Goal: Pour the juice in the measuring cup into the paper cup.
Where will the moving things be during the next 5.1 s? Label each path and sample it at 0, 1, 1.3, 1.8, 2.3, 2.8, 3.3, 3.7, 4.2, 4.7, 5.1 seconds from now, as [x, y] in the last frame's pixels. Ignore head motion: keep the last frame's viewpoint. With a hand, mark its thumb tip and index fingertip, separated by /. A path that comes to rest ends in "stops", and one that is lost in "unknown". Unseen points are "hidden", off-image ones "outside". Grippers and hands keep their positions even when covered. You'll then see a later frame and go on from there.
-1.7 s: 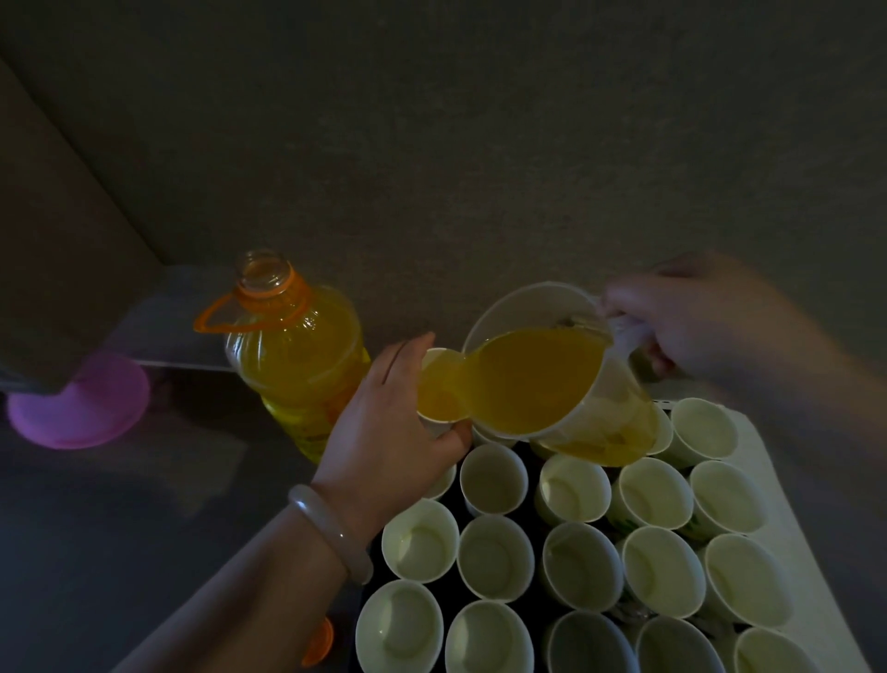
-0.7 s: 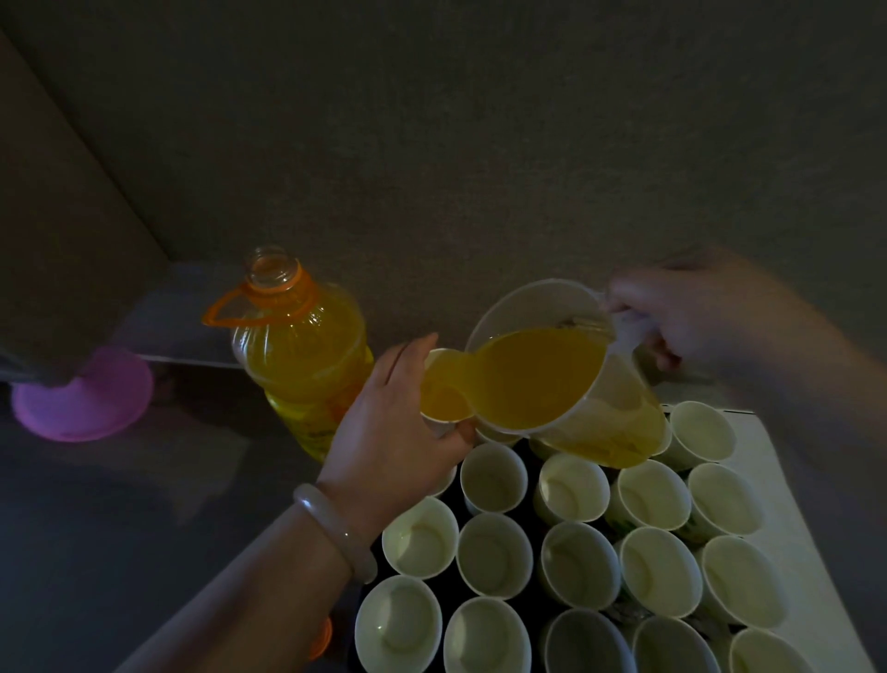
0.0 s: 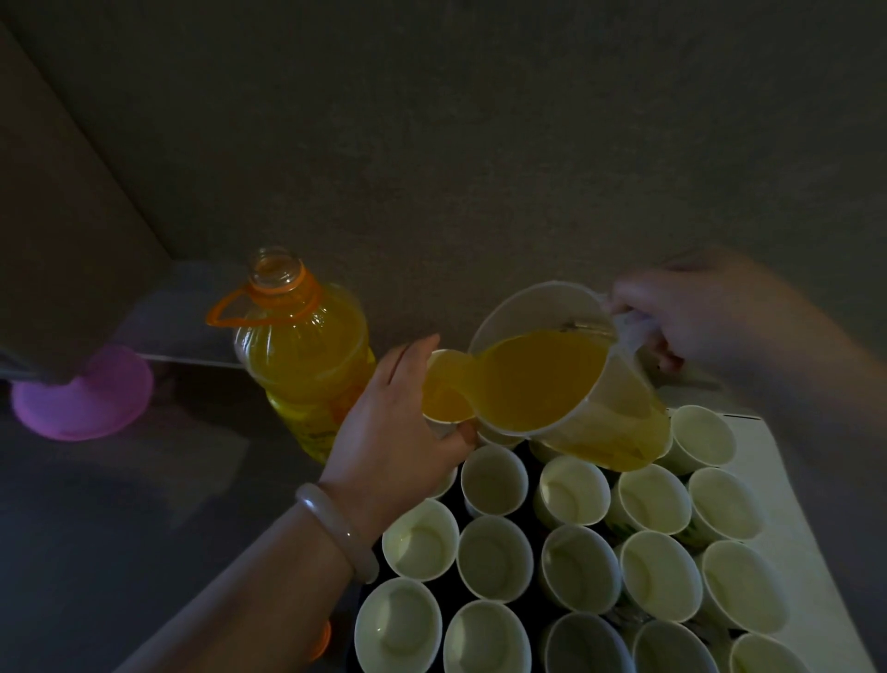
clear plastic measuring cup: [568, 377] [572, 376] [571, 369] [604, 352] [607, 359] [605, 355] [608, 357] [631, 354] [669, 357] [666, 355] [654, 364]
white paper cup: [446, 389] [449, 387] [445, 378] [446, 361] [455, 380] [450, 392] [446, 397] [435, 397] [435, 397] hidden hidden
white paper cup: [498, 436] [498, 436] [498, 436] [498, 436] [498, 436] [498, 436] [498, 436] [515, 414] [515, 401] [524, 369] [521, 381]
left hand: [481, 416]/[440, 320] [483, 413]/[440, 319] [478, 401]/[431, 312] [469, 375]/[429, 306] [470, 406]/[443, 344] [467, 422]/[443, 365] [461, 425]/[437, 357] [540, 426]/[503, 373] [538, 426]/[508, 364] [547, 390]/[523, 300] [544, 415]/[522, 323]
right hand: [595, 296]/[632, 343] [597, 293]/[630, 344] [618, 289]/[637, 322] [700, 303]/[710, 326] [701, 321]/[703, 347] [700, 318]/[709, 336] [700, 327]/[695, 336] [734, 316]/[740, 343] [778, 331]/[779, 347] [769, 317]/[775, 334] [726, 302]/[731, 321]

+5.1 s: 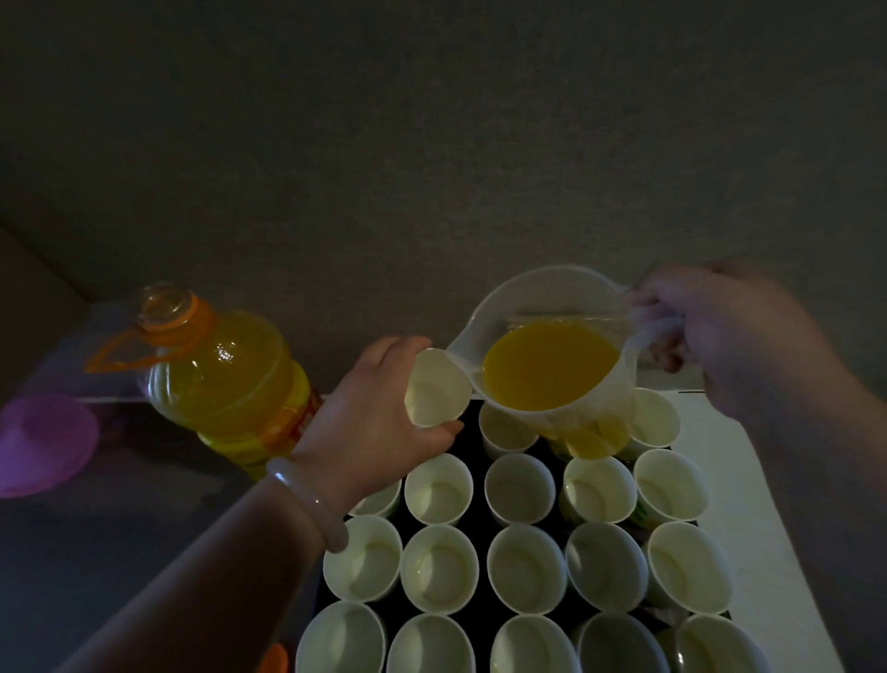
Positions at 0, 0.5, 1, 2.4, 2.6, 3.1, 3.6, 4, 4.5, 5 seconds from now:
clear plastic measuring cup: [557, 358] [543, 364] [543, 366] [548, 359] [550, 360] [550, 369] [546, 368] [563, 352] [591, 348] [591, 348]
white paper cup: [437, 389] [435, 393] [430, 394] [429, 395] [428, 395] [431, 397] [433, 390] [441, 379] [453, 389] [453, 406]
left hand: [463, 420]/[435, 329] [460, 423]/[433, 336] [456, 420]/[424, 331] [456, 418]/[417, 332] [455, 417]/[418, 330] [460, 422]/[424, 336] [462, 411]/[428, 326] [465, 398]/[430, 320] [475, 417]/[444, 345] [468, 435]/[452, 365]
right hand: [614, 289]/[626, 307] [576, 283]/[587, 320] [558, 284]/[597, 315] [552, 266]/[588, 303] [556, 272]/[602, 305] [554, 285]/[592, 313] [573, 288]/[597, 328] [632, 281]/[636, 298] [673, 277]/[676, 301] [669, 282]/[677, 307]

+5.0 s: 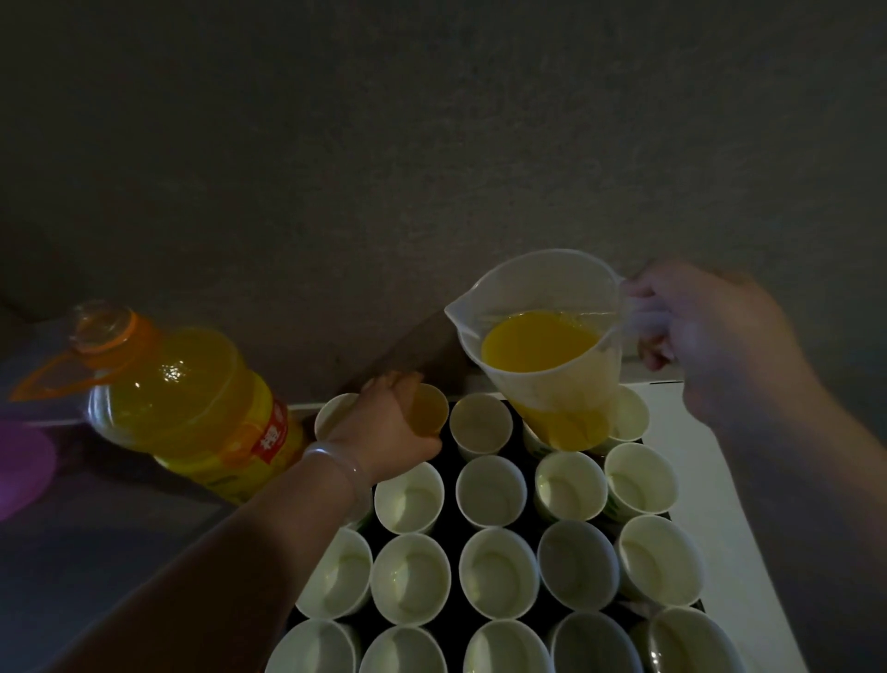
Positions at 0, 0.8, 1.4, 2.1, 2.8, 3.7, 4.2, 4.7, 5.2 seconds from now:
clear plastic measuring cup: [547, 348] [571, 349] [610, 352] [619, 348] [596, 369] [586, 375] [592, 373] stops
white paper cup: [481, 425] [481, 425] [490, 419] [476, 371] [472, 395] [464, 398] [469, 400] stops
left hand: [437, 440]/[420, 369] [453, 425]/[435, 359] [513, 444]/[476, 390] [496, 395]/[471, 327] [495, 425]/[472, 338] stops
right hand: [620, 278]/[627, 304] [659, 288]/[656, 308] [697, 294]/[697, 323] [706, 284]/[707, 303] [611, 279]/[648, 310] [579, 292]/[618, 322] [592, 287]/[625, 306] [586, 282]/[604, 306] [596, 290]/[638, 311]

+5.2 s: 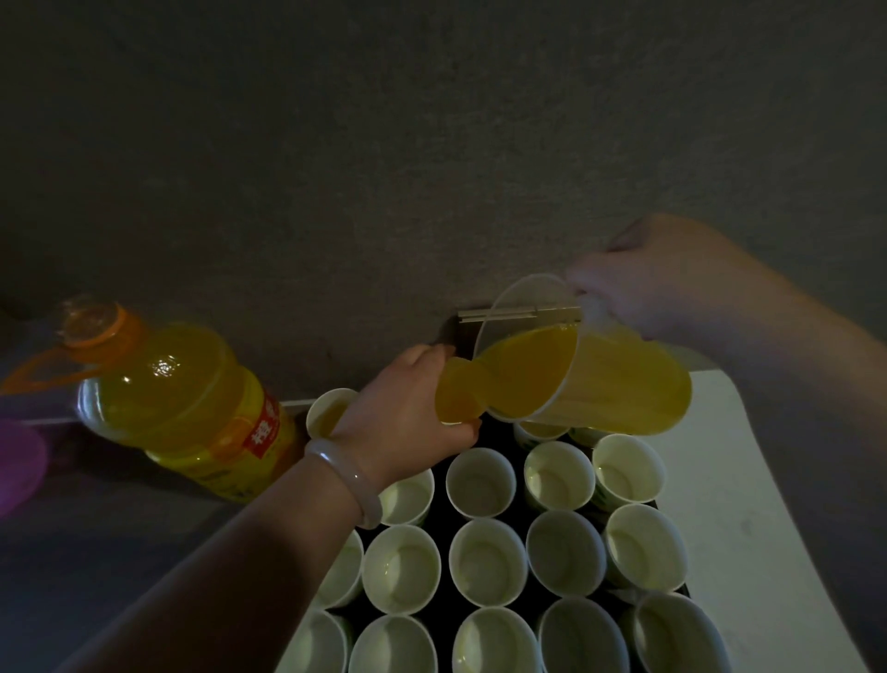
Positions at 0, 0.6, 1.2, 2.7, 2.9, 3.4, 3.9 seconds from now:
clear plastic measuring cup: [579, 361] [581, 357] [576, 355] [632, 346] [645, 343] [668, 344] [684, 341]
white paper cup: [460, 391] [461, 391] [457, 379] [476, 409] [477, 409] [456, 406] hidden
white paper cup: [541, 433] [541, 433] [541, 433] [541, 433] [541, 433] [565, 408] [554, 381]
left hand: [482, 415]/[457, 331] [484, 414]/[458, 331] [482, 401]/[450, 321] [488, 444]/[476, 368] [500, 433]/[483, 365] [585, 434]/[538, 387] [562, 409]/[530, 350]
right hand: [578, 282]/[619, 302] [570, 281]/[584, 286] [629, 280]/[642, 298] [740, 296]/[720, 307] [764, 293]/[741, 306] [768, 304]/[755, 320] [788, 303]/[773, 322]

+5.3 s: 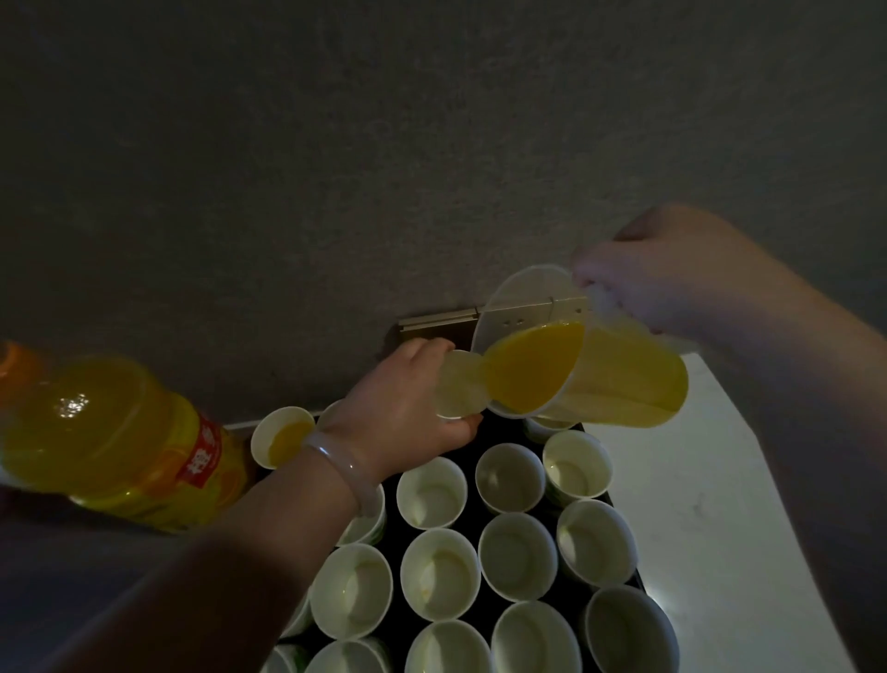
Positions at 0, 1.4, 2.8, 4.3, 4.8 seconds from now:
clear plastic measuring cup: [575, 352] [581, 355] [610, 352] [661, 332] [678, 333]
white paper cup: [460, 384] [463, 385] [481, 379] [491, 414] [494, 421]
white paper cup: [549, 429] [549, 429] [549, 429] [549, 429] [584, 398]
left hand: [483, 412]/[460, 336] [486, 411]/[460, 325] [502, 406]/[474, 330] [491, 439]/[487, 367] [554, 430]/[559, 360]
right hand: [572, 258]/[609, 297] [560, 271]/[598, 300] [691, 287]/[698, 325] [780, 293]/[756, 310] [790, 299]/[773, 317]

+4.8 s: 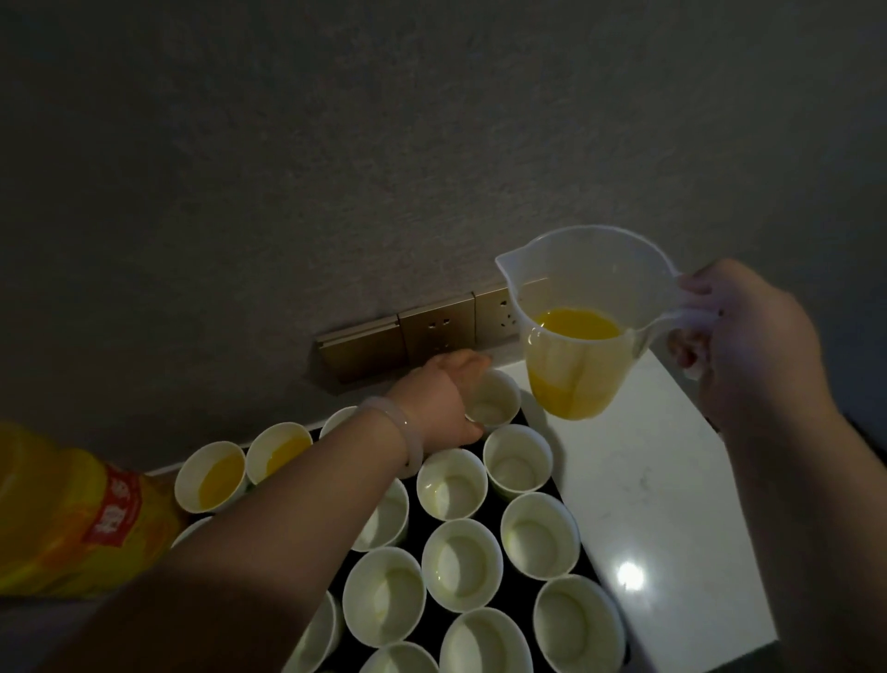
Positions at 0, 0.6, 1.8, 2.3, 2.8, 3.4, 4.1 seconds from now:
clear plastic measuring cup: [583, 318] [587, 314] [542, 339] [544, 328] [539, 327] [538, 318] [535, 316]
white paper cup: [491, 398] [478, 380] [435, 348] [434, 357] [431, 359] [426, 363] [424, 364]
left hand: [491, 427]/[491, 354] [486, 409]/[476, 335] [459, 379]/[434, 305] [459, 389]/[435, 315] [463, 392]/[437, 319] stops
right hand: [679, 272]/[666, 293] [673, 278]/[663, 289] [594, 273]/[615, 307] [542, 246]/[593, 284] [523, 241]/[578, 279] [520, 230]/[575, 268] [509, 227]/[558, 265]

